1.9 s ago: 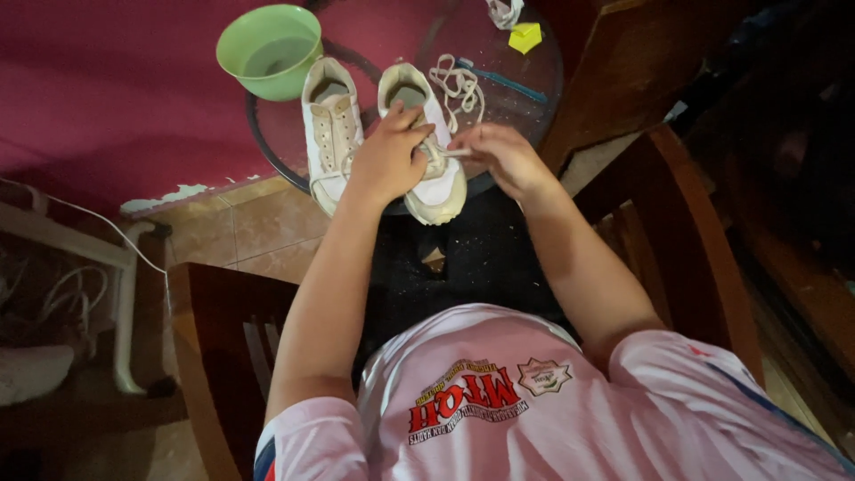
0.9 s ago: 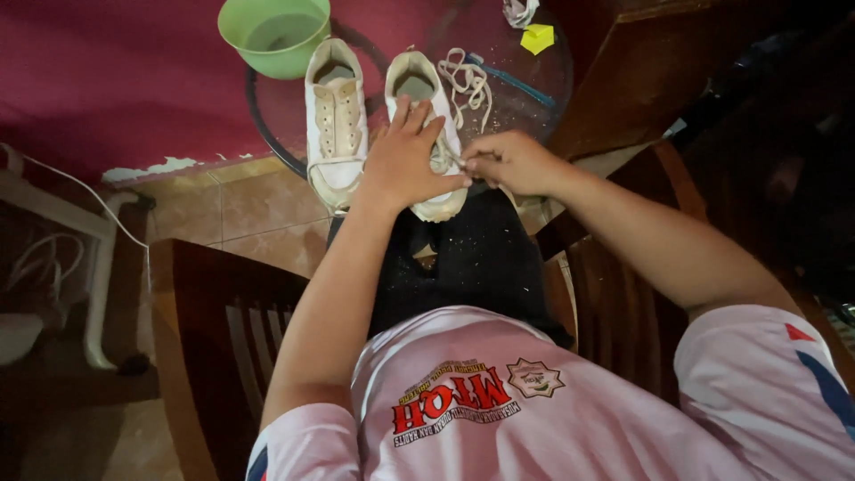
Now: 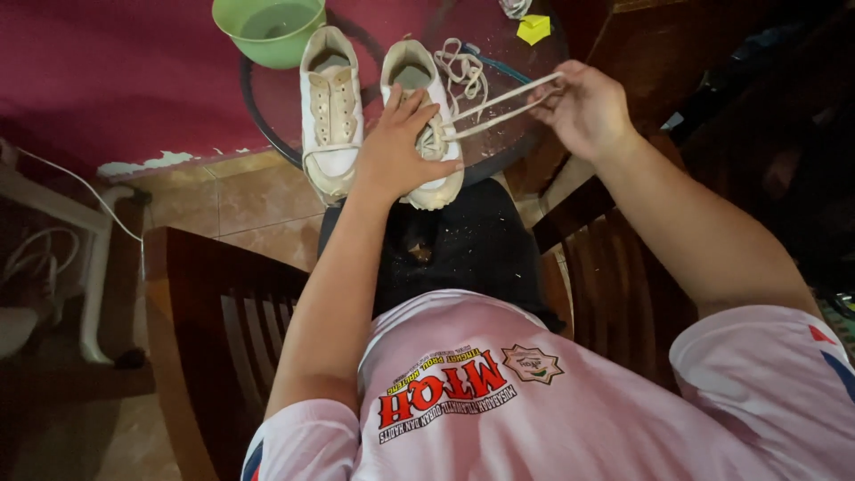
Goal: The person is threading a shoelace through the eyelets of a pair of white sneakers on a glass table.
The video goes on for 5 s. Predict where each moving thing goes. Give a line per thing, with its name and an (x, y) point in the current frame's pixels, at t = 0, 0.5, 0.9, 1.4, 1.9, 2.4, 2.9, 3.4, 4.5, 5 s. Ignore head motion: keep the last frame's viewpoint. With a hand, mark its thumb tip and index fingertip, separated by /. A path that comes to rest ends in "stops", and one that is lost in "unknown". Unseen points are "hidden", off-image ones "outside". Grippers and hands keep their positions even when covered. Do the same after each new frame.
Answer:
white shoelace: (492, 115) (447, 135) (452, 124) (476, 144) (447, 146) (427, 122) (425, 117) (414, 128) stops
left hand: (453, 169)/(437, 107) (456, 165)/(424, 104) (451, 163)/(425, 125) (452, 161)/(428, 127) (451, 155)/(452, 141) (412, 120)/(410, 101) (402, 130)/(423, 96) (395, 136)/(400, 113) (394, 132)/(400, 113) (398, 138)/(398, 127)
right hand: (568, 72)/(560, 86) (464, 133)/(456, 107) (480, 95)/(482, 88) (528, 112)/(526, 112) (464, 145)/(454, 133) (444, 109)/(439, 98) (437, 123)/(427, 115) (420, 127)/(419, 120) (419, 129)/(414, 123) (417, 132)/(410, 123)

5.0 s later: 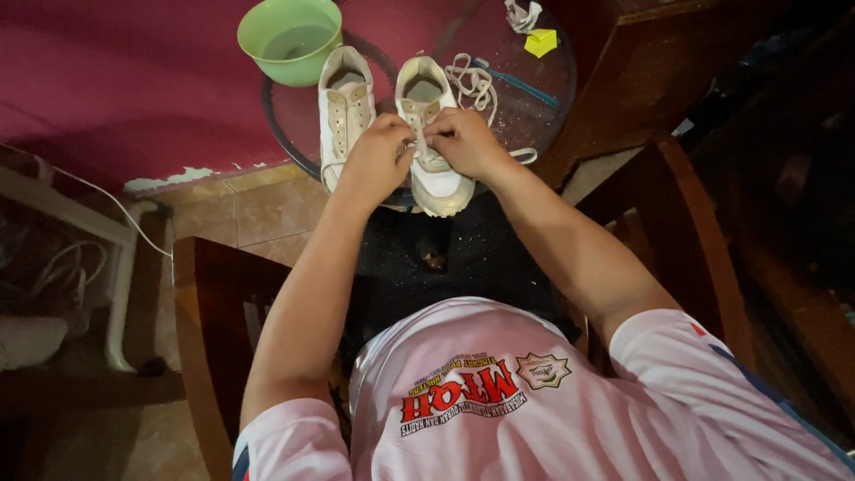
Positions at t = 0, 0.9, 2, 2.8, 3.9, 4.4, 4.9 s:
white shoelace: (421, 142) (368, 140) (364, 152) (372, 156) (366, 159) (372, 154) (417, 142)
left hand: (410, 148)/(410, 138) (202, 145)/(200, 141) (242, 171)/(246, 166) (361, 225)/(363, 220) (328, 208)/(342, 221) (357, 209)/(358, 200) (410, 126)/(412, 114)
right hand: (428, 142)/(421, 133) (467, 120)/(438, 125) (476, 140)/(459, 129) (505, 192)/(494, 186) (500, 163)/(493, 159) (493, 156)/(481, 149) (461, 134)/(449, 127)

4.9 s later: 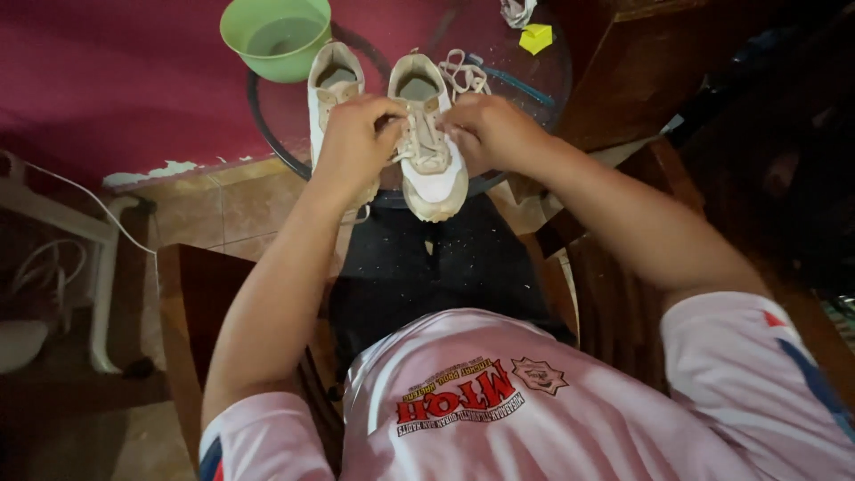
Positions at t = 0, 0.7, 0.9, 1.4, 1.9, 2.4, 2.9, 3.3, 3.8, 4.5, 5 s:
white shoelace: (407, 144) (355, 159) (330, 143) (408, 227) (401, 218) (408, 181) (409, 193) (401, 176) (413, 165) (418, 166) (430, 160)
left hand: (400, 127)/(402, 114) (272, 109)/(279, 97) (220, 92)/(211, 70) (390, 250)/(399, 230) (366, 244)/(407, 176) (342, 182)/(340, 174) (352, 192)/(341, 160) (428, 146)/(421, 129) (416, 141)/(418, 136) (432, 146)/(432, 140) (432, 145)/(432, 136)
right hand: (453, 135)/(441, 127) (406, 176)/(403, 159) (393, 193)/(389, 172) (421, 236)/(428, 215) (418, 261)/(413, 227) (504, 192)/(489, 187) (485, 183)/(473, 172) (422, 128)/(424, 135) (445, 148)/(426, 142) (447, 145)/(437, 131) (451, 148)/(445, 133)

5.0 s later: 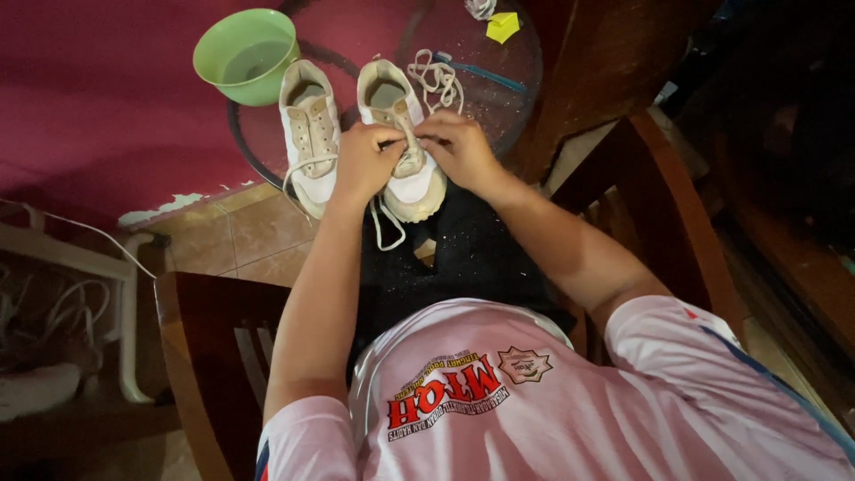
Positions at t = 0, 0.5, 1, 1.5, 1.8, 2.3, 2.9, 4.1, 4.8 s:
white sneaker: (401, 142) (402, 141) (395, 138) (408, 147) (408, 153) (405, 153) (406, 151) (402, 152) (409, 157)
white shoelace: (403, 158) (407, 155) (407, 147) (422, 152) (425, 155) (419, 158) (422, 159) (436, 154) (430, 164)
left hand: (403, 143)/(403, 134) (405, 146)/(407, 136) (446, 195)/(395, 149) (437, 214)/(420, 171) (439, 219)/(425, 183) (448, 225)/(430, 188) (449, 225)/(434, 188) (435, 214)/(420, 181) (405, 160)/(388, 141)
right hand: (423, 144)/(415, 130) (421, 145)/(420, 135) (428, 134)/(427, 130) (480, 117)/(477, 114) (522, 78)/(518, 76) (505, 101)/(501, 96) (485, 131)/(479, 109) (509, 107)/(494, 105) (459, 147)/(454, 137)

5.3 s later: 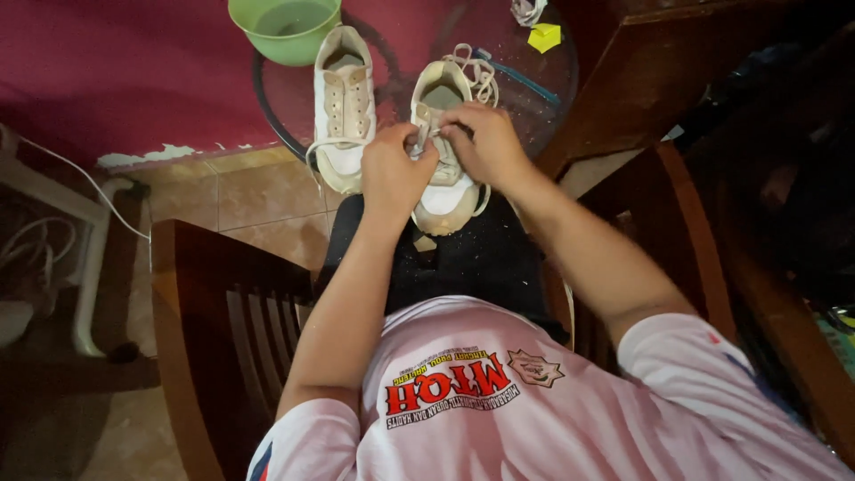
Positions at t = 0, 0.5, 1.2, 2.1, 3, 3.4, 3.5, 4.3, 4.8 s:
white shoelace: (444, 160) (438, 160) (437, 159) (369, 137) (399, 139) (383, 138) (389, 146) (417, 152) (416, 145)
left hand: (430, 142)/(417, 131) (429, 145)/(421, 134) (420, 144)/(418, 135) (213, 127)/(200, 111) (351, 135)/(356, 128) (282, 126)/(281, 116) (334, 141)/(333, 137) (397, 141)/(396, 142) (412, 162)/(410, 152)
right hand: (445, 132)/(442, 121) (437, 140)/(435, 133) (436, 142)/(431, 130) (459, 151)/(439, 144) (468, 154)/(455, 135) (474, 146)/(459, 134) (475, 143)/(458, 132) (482, 150)/(466, 139) (482, 168)/(464, 129)

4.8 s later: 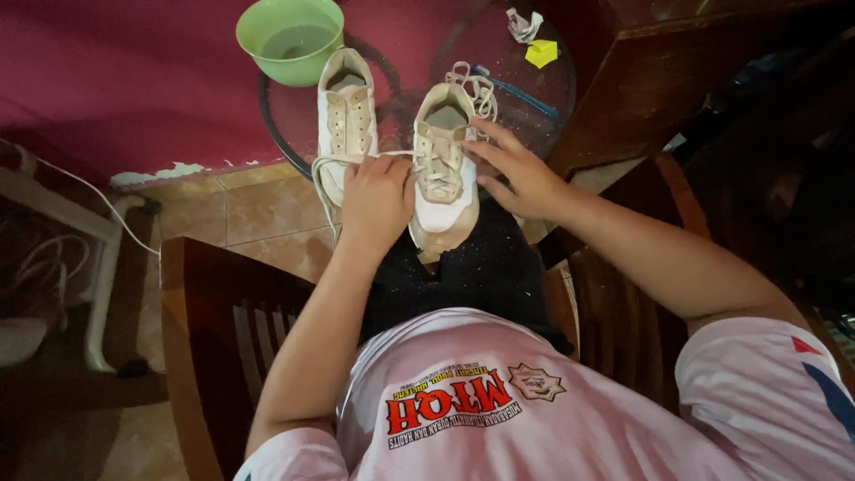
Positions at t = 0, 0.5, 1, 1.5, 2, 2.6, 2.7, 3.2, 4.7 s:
white shoelace: (417, 160) (416, 166) (449, 193) (459, 157) (456, 155) (453, 165) (446, 166) (443, 167) (453, 166)
left hand: (414, 177)/(411, 167) (399, 173)/(395, 167) (466, 231)/(486, 207) (418, 176)/(420, 156) (436, 176)/(434, 146) (459, 162)/(468, 140) (445, 149)/(454, 133) (430, 155)/(437, 149) (456, 161)/(456, 137)
right hand: (482, 181)/(463, 144) (484, 189)/(462, 147) (467, 224)/(454, 190) (523, 159)/(508, 169) (519, 146)/(517, 142) (492, 169)/(472, 151) (490, 162)/(471, 145) (464, 150)/(445, 135) (469, 167)/(471, 154)

